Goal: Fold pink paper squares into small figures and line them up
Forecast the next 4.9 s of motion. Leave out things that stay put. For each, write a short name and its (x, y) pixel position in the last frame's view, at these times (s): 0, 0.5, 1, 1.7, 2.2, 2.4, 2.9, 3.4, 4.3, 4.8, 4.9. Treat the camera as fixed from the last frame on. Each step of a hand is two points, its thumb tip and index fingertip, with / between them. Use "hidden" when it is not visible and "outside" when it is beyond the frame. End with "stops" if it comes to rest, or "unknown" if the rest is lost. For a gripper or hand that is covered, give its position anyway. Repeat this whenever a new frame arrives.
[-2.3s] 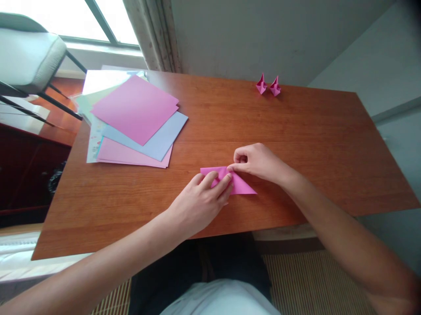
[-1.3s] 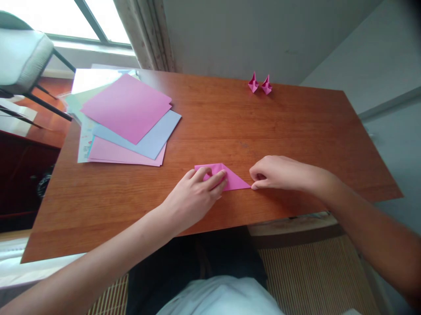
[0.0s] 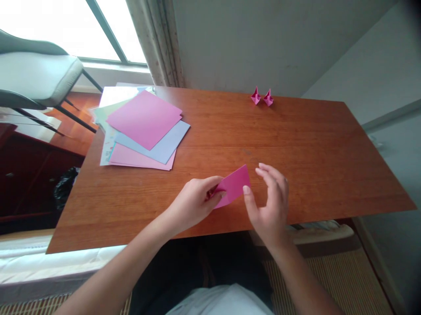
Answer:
left hand: (224, 193)/(221, 199) (216, 184)/(220, 170) (208, 187)/(216, 177) (210, 187)/(216, 177) (211, 188)/(217, 175) (218, 192)/(218, 174) (219, 192)/(217, 175) (217, 194)/(219, 188) (214, 202)/(220, 195) stops
right hand: (247, 189)/(254, 171) (243, 177)/(244, 163) (243, 178)/(239, 167) (239, 195)/(230, 191) (236, 198)/(228, 194) stops

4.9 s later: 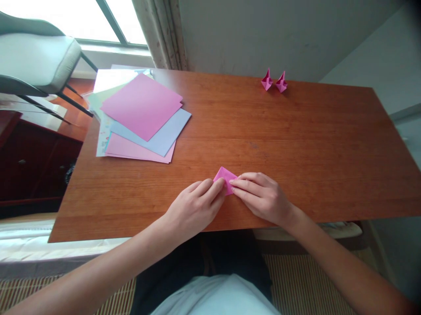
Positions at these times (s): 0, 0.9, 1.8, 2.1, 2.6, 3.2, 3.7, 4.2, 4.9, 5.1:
folded pink paper: (226, 181) (226, 180) (230, 182) (231, 183) (232, 183) (231, 183) (231, 183) (231, 183) (230, 174) (227, 170)
left hand: (216, 198)/(223, 191) (217, 197)/(227, 188) (216, 197)/(225, 190) (215, 197)/(225, 188) (214, 197)/(226, 188) (215, 198)/(228, 187) (218, 197)/(226, 190) (222, 195)/(227, 184) (220, 188)/(226, 173) (214, 183)/(223, 168)
right hand: (240, 195)/(229, 193) (240, 195)/(231, 194) (234, 169)/(232, 171) (224, 167)/(229, 168) (224, 166)/(230, 166) (246, 180)/(251, 179) (256, 186)/(259, 187) (248, 190)/(244, 186) (256, 182)/(257, 174) (252, 183)/(251, 180)

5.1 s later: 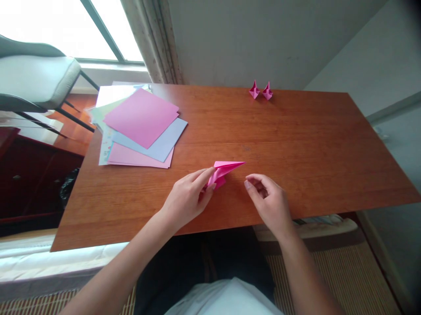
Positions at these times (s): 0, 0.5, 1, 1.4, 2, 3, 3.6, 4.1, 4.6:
folded pink paper: (222, 171) (225, 171) (225, 170) (225, 171) (226, 170) (226, 169) (229, 177) (230, 179) (241, 188)
left hand: (211, 184)/(218, 169) (213, 183)/(215, 171) (210, 183)/(216, 174) (213, 183)/(217, 176) (210, 182)/(215, 172) (226, 190)/(215, 154) (209, 175)/(213, 165) (211, 173)/(211, 177) (218, 184)/(221, 186)
right hand: (246, 182)/(245, 180) (221, 180)/(227, 173) (224, 178)/(226, 177) (225, 179)/(226, 177) (227, 180)/(228, 179) (233, 181)/(230, 178) (235, 184)/(234, 178) (232, 185)/(233, 178) (224, 186)/(226, 174)

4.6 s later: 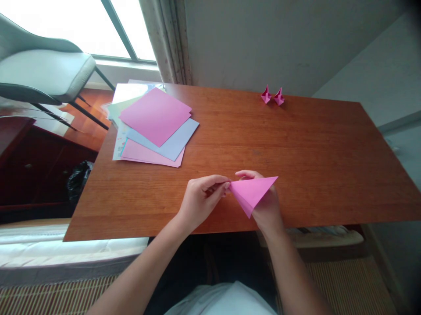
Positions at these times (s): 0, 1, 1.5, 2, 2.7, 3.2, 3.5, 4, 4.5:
folded pink paper: (251, 192) (243, 189) (246, 185) (236, 189) (232, 188) (228, 190) (227, 187) (226, 191) (230, 195)
left hand: (229, 186)/(231, 188) (245, 209)/(236, 171) (240, 203)/(236, 167) (223, 191)/(232, 171) (220, 189)/(230, 172) (220, 186)/(228, 170) (213, 183)/(225, 166) (228, 183)/(228, 166) (222, 178)/(231, 171)
right hand: (234, 188)/(236, 176) (243, 179)/(242, 164) (240, 185)/(238, 171) (239, 185)/(236, 173) (242, 185)/(234, 170) (237, 190)/(227, 171) (233, 198)/(227, 168) (234, 202)/(228, 172) (237, 187)/(227, 176)

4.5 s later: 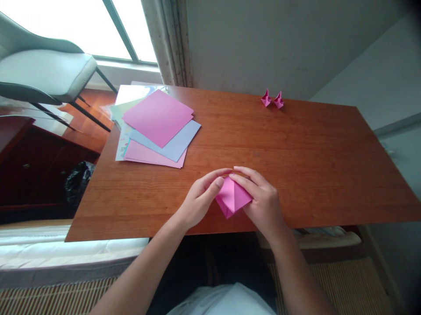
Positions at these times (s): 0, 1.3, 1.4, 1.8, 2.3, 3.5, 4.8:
left hand: (224, 179)/(233, 172) (223, 184)/(227, 173) (223, 184)/(228, 173) (213, 175)/(229, 169) (228, 186)/(227, 172) (230, 197)/(231, 187) (231, 193)/(232, 187)
right hand: (239, 188)/(229, 177) (236, 191)/(228, 173) (236, 191)/(228, 173) (237, 190)/(229, 173) (237, 185)/(229, 169) (234, 196)/(235, 186) (240, 189)/(238, 192)

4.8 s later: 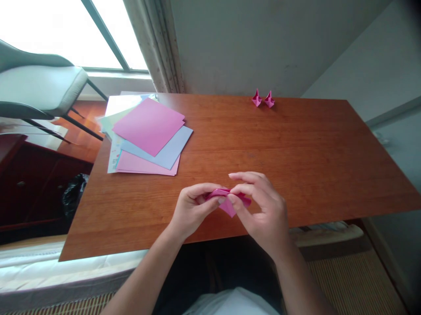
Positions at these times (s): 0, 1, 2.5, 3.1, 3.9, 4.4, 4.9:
folded pink paper: (228, 200) (225, 197) (231, 196) (234, 196) (239, 195) (239, 197) (241, 200)
left hand: (225, 199)/(226, 192) (223, 191)/(222, 188) (225, 190)/(227, 189) (224, 188)/(228, 191) (232, 196)/(230, 197) (232, 196)/(231, 200) (232, 198)/(230, 202)
right hand: (233, 194)/(231, 197) (241, 191)/(241, 190) (234, 185)/(231, 191) (245, 189)/(241, 195) (247, 185)/(248, 190) (241, 186)/(239, 184) (236, 181)/(234, 183)

